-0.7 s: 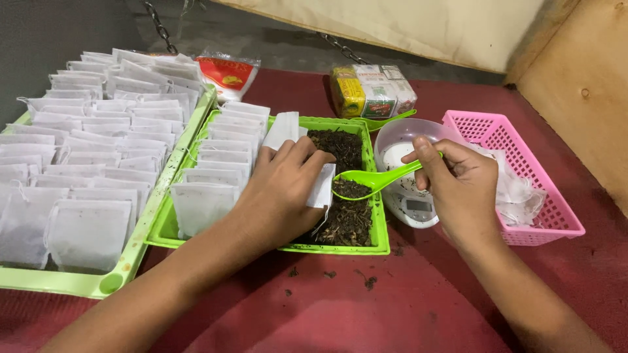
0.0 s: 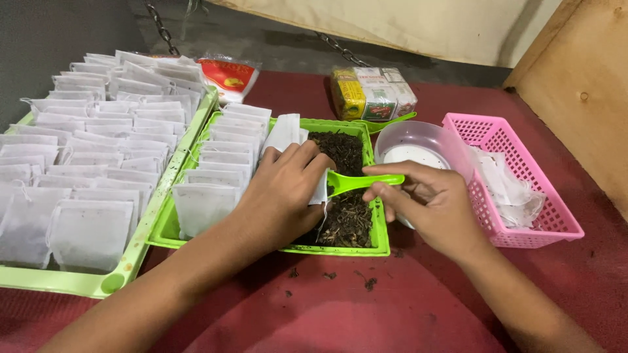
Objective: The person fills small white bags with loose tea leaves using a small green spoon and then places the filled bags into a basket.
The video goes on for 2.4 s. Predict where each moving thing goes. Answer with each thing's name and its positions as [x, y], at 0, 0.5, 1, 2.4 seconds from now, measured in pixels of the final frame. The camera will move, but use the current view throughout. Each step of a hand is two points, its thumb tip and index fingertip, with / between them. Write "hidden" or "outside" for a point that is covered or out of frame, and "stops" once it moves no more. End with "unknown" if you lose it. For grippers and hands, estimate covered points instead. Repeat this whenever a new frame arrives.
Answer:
small green plastic spoon: [355, 182] [348, 186] [346, 192] [358, 179]
left hand: [325, 205]/[329, 170] [325, 193]/[327, 173] [308, 206]/[338, 186] [311, 203]/[344, 177]
right hand: [375, 189]/[365, 170] [365, 203]/[352, 183] [369, 199]/[347, 201] [387, 185]/[378, 192]

